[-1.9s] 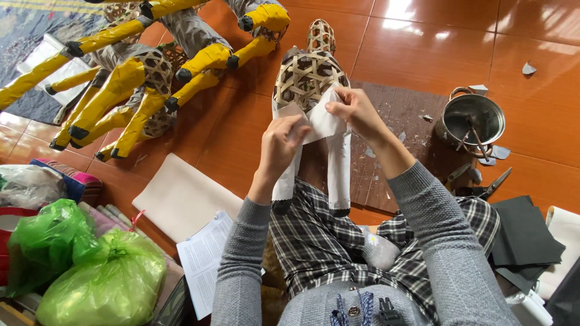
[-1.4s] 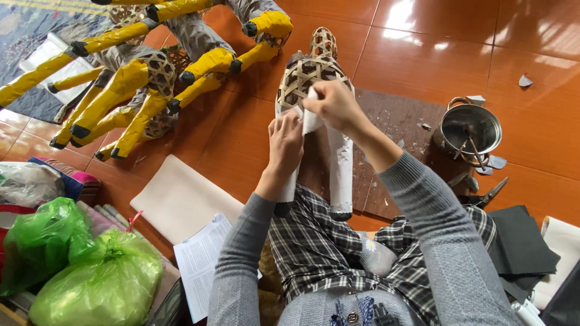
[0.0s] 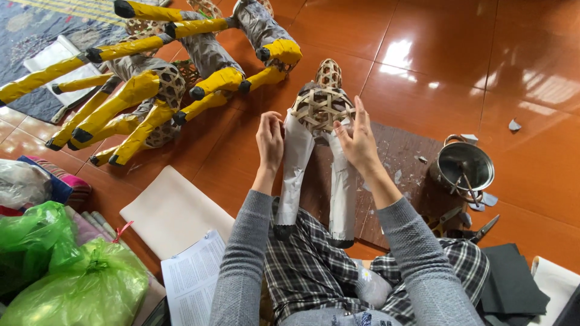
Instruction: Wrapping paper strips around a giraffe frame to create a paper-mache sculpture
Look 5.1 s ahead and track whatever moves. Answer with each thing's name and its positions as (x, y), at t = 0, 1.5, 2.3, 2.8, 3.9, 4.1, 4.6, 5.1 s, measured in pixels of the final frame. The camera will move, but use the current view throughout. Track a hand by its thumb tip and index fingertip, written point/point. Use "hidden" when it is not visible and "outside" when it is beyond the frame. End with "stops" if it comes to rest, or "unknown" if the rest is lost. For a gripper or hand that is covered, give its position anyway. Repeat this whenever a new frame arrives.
woven bamboo animal frame with white legs and black hooves: (320, 131) (318, 132) (317, 137) (319, 140) (392, 50) (355, 30) (303, 19) (295, 30)
left hand: (279, 119)/(281, 118) (300, 184)/(273, 163) (314, 157)/(275, 117) (305, 218)/(280, 178) (348, 193)/(341, 161) (320, 177)/(317, 174) (327, 168)/(322, 174) (325, 155)/(320, 170)
right hand: (333, 121)/(355, 95) (334, 173)/(359, 141) (335, 183)/(358, 152) (334, 228)/(353, 194) (351, 156)/(352, 164) (344, 107)/(337, 111) (294, 65)/(289, 69) (279, 52)/(279, 52)

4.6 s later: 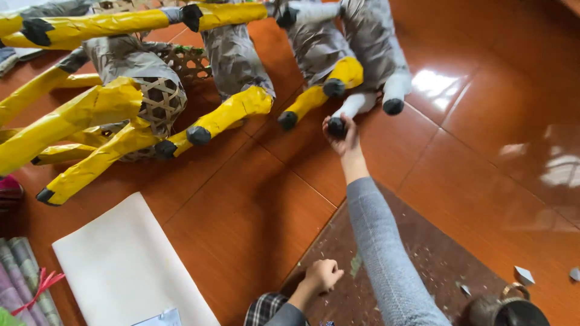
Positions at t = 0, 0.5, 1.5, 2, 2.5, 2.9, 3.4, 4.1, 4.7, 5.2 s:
woven bamboo animal frame with white legs and black hooves: (373, 50) (351, 61) stops
woven bamboo animal frame partly covered in gray paper: hidden hidden outside outside outside hidden (448, 312) (410, 287) (422, 306) (400, 286)
left hand: (342, 271)/(333, 277) (343, 253)/(333, 275) (331, 313)/(323, 302) unknown
right hand: (341, 114)/(333, 115) (326, 85)/(325, 79) outside outside outside outside outside/(405, 324) (375, 310)/(387, 304) outside/(385, 325) (378, 306)/(391, 290)

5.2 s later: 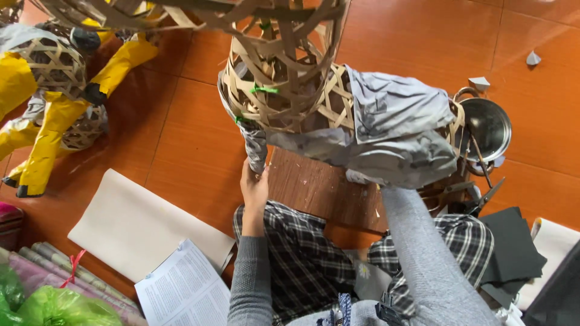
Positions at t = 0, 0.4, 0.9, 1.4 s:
woven bamboo animal frame partly covered in gray paper: (331, 113) (335, 111) (341, 112) (391, 166)
left hand: (271, 168)/(256, 153) (274, 168)/(247, 149) (271, 173)/(258, 159) (273, 219)/(265, 210)
right hand: (352, 159)/(361, 145) (359, 171)/(367, 154) (353, 179)/(364, 166) (361, 204)/(356, 203)

